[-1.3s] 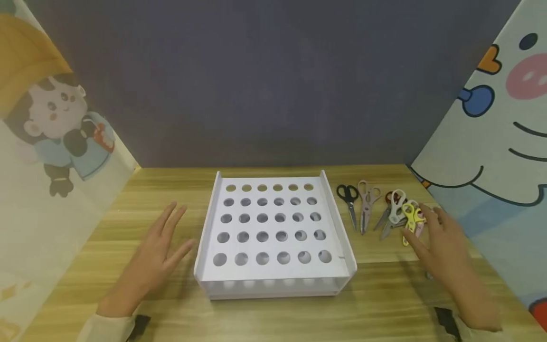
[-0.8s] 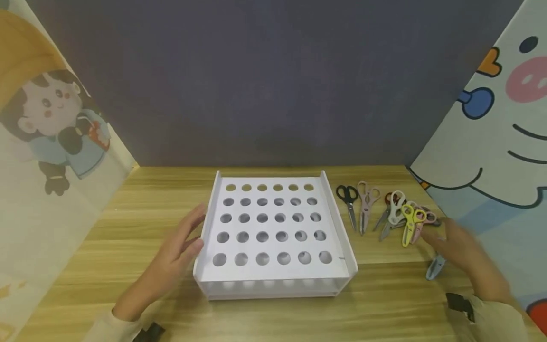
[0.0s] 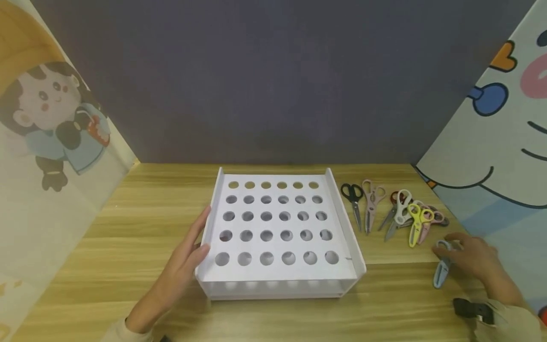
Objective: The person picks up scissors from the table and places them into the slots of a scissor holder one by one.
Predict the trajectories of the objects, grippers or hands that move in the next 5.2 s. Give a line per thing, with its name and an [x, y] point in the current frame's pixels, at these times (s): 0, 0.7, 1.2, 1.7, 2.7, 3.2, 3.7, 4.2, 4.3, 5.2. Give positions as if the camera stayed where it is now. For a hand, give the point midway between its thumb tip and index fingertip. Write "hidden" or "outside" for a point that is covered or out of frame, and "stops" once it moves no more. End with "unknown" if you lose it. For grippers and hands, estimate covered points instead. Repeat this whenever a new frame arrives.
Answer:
light blue craft scissors: [444, 263] [439, 257] [439, 251] [427, 247] [414, 232] [401, 211] [387, 194] [372, 179] [366, 174] [331, 166]
right hand: [449, 242] [449, 240] [452, 230] [443, 226] [426, 212] [415, 196] [403, 178] [390, 162] [383, 158] [341, 152]

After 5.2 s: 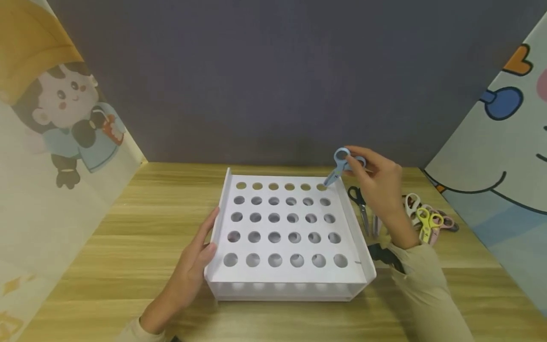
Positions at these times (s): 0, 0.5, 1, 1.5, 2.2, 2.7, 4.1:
light blue craft scissors: [340, 168] [325, 177] [322, 180] stops
right hand: [350, 155] [329, 169] [329, 174] [329, 174] [362, 167] [373, 179] [357, 208]

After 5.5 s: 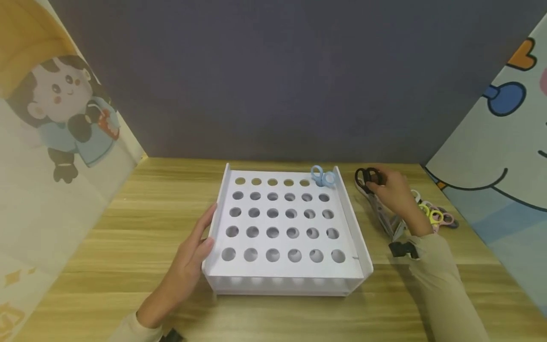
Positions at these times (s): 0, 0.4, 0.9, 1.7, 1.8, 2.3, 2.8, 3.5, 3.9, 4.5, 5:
black-handled scissors: [370, 186] [370, 182] [369, 174] [371, 159] [371, 158] [366, 144] [334, 140] [301, 155] [290, 176] stops
right hand: [372, 175] [373, 170] [374, 162] [383, 148] [384, 145] [379, 129] [349, 124] [307, 140] [294, 166] [312, 165] [348, 168]

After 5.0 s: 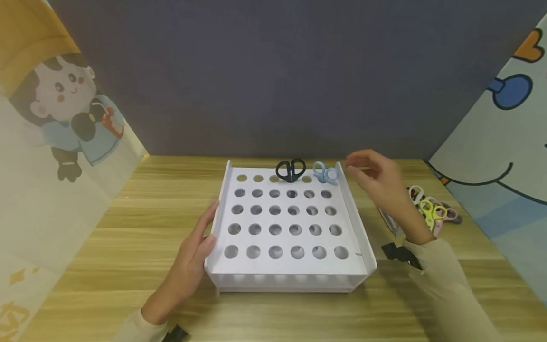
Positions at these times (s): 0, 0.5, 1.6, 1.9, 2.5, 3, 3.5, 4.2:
long pale pink scissors: [386, 218] [386, 218] [374, 210] [375, 210] [375, 214] [374, 218] [373, 210] [369, 201]
right hand: [351, 165] [365, 170] [366, 201] [365, 203] [364, 205] [363, 209] [363, 196] [368, 177]

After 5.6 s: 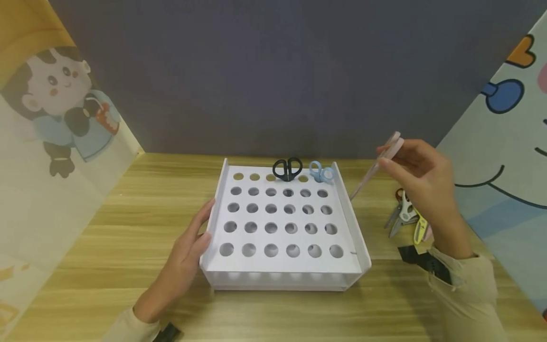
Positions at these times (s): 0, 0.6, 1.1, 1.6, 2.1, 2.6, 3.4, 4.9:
long pale pink scissors: [376, 166] [384, 158] [380, 145] [351, 129] [298, 127] [259, 134] [251, 160] [255, 160]
right hand: [391, 157] [402, 138] [403, 122] [365, 110] [304, 107] [261, 115] [248, 150] [332, 159]

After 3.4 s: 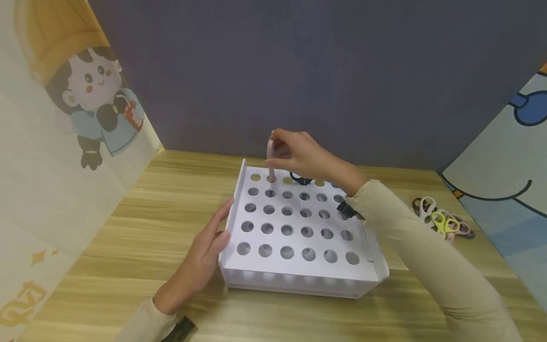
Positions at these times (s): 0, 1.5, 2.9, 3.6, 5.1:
yellow craft scissors: [444, 226] [444, 226] [444, 226] [443, 231] [446, 209]
right hand: [269, 152] [352, 164] [442, 197] [442, 218] [442, 190]

